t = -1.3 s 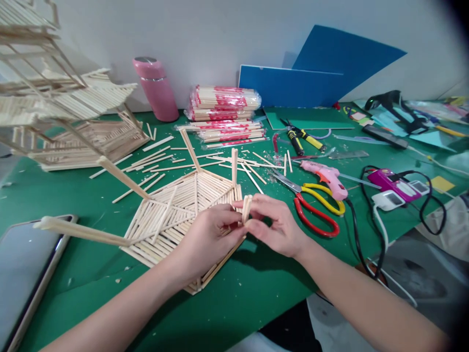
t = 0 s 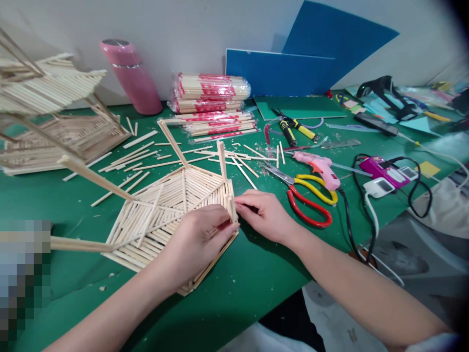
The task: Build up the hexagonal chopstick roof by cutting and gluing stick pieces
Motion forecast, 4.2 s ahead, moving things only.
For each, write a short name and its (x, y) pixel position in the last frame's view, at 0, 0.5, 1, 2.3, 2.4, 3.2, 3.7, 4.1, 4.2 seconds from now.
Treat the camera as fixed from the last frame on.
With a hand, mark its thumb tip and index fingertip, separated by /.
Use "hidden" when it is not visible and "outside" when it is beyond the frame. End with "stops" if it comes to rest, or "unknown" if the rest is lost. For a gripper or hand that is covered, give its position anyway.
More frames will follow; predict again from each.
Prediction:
left hand: (236, 224)/(239, 231) (237, 224)/(240, 229) (236, 225)/(237, 234) (232, 229)/(232, 244) (232, 229)/(232, 244) (234, 227)/(234, 240) (238, 227)/(241, 231) (234, 228)/(240, 239) (232, 230)/(237, 237)
right hand: (237, 208)/(228, 212) (237, 208)/(227, 211) (237, 209)/(228, 213) (233, 213)/(222, 213) (234, 212)/(223, 210) (243, 202)/(231, 202) (258, 181)/(245, 185) (229, 230)/(223, 217) (227, 228)/(221, 217)

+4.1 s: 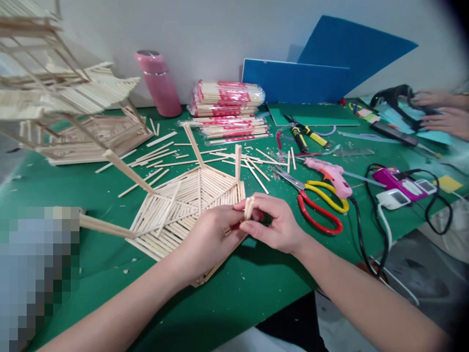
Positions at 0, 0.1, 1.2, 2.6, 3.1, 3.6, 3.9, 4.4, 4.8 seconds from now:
left hand: (248, 225)/(252, 237) (245, 227)/(249, 235) (234, 236)/(233, 240) (247, 218)/(255, 226) (231, 227)/(243, 224) (231, 241)/(241, 236) stops
right hand: (244, 226)/(238, 214) (242, 225)/(235, 214) (246, 224)/(237, 226) (244, 223)/(247, 234) (244, 225)/(238, 228) stops

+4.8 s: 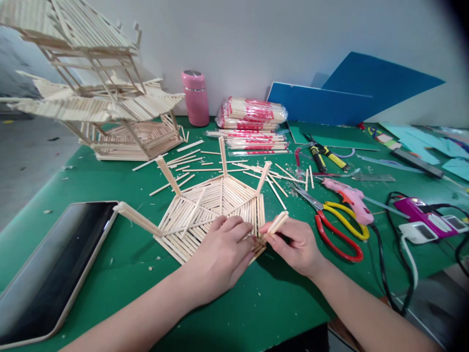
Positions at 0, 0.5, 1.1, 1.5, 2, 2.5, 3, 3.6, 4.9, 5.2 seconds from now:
right hand: (268, 237)/(259, 238) (268, 237)/(260, 238) (276, 236)/(264, 231) (274, 237)/(263, 228) (271, 240)/(262, 244) (271, 239)/(263, 243) (269, 238)/(261, 242) (266, 240)/(260, 238) (262, 239)/(266, 242) (262, 239)/(266, 243)

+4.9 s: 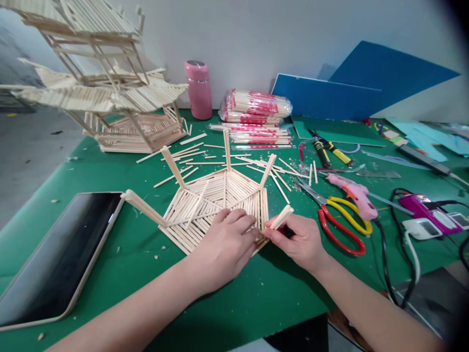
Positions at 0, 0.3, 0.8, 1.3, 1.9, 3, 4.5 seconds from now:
right hand: (266, 231)/(269, 234) (266, 231)/(269, 235) (268, 236)/(266, 228) (270, 234)/(266, 234) (270, 232)/(264, 234) (270, 233)/(263, 233) (297, 205)/(287, 199)

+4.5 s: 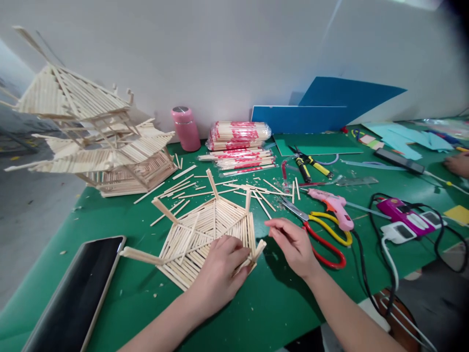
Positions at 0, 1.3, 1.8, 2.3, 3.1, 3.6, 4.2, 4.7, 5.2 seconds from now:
short bundled chopstick post: (257, 253) (249, 250) (248, 250) (247, 250) (247, 250) (246, 252) stops
right hand: (276, 233)/(267, 228) (255, 263)/(248, 261) stops

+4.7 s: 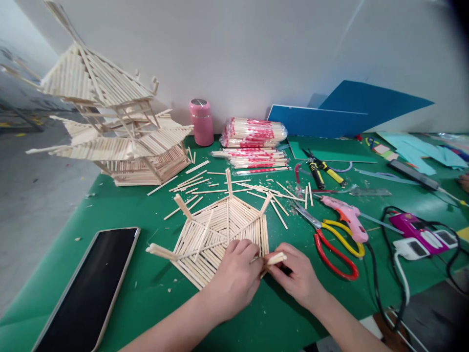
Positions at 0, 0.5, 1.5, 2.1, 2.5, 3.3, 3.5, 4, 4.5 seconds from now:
short bundled chopstick post: (274, 260) (274, 262) (278, 269) (274, 266) (286, 267) stops
left hand: (260, 270)/(264, 271) (259, 270)/(263, 271) (253, 284)/(261, 266) (254, 282)/(262, 265) (258, 284)/(263, 265) (231, 286)/(235, 261) (228, 297)/(233, 267) (229, 289)/(233, 259) (230, 280)/(234, 253)
right hand: (270, 266)/(265, 264) (270, 266)/(265, 264) (272, 267)/(266, 262) (271, 267)/(266, 265) (293, 252)/(286, 237) (285, 246)/(272, 229) (282, 247)/(267, 231) (279, 234)/(266, 218) (282, 223)/(271, 208)

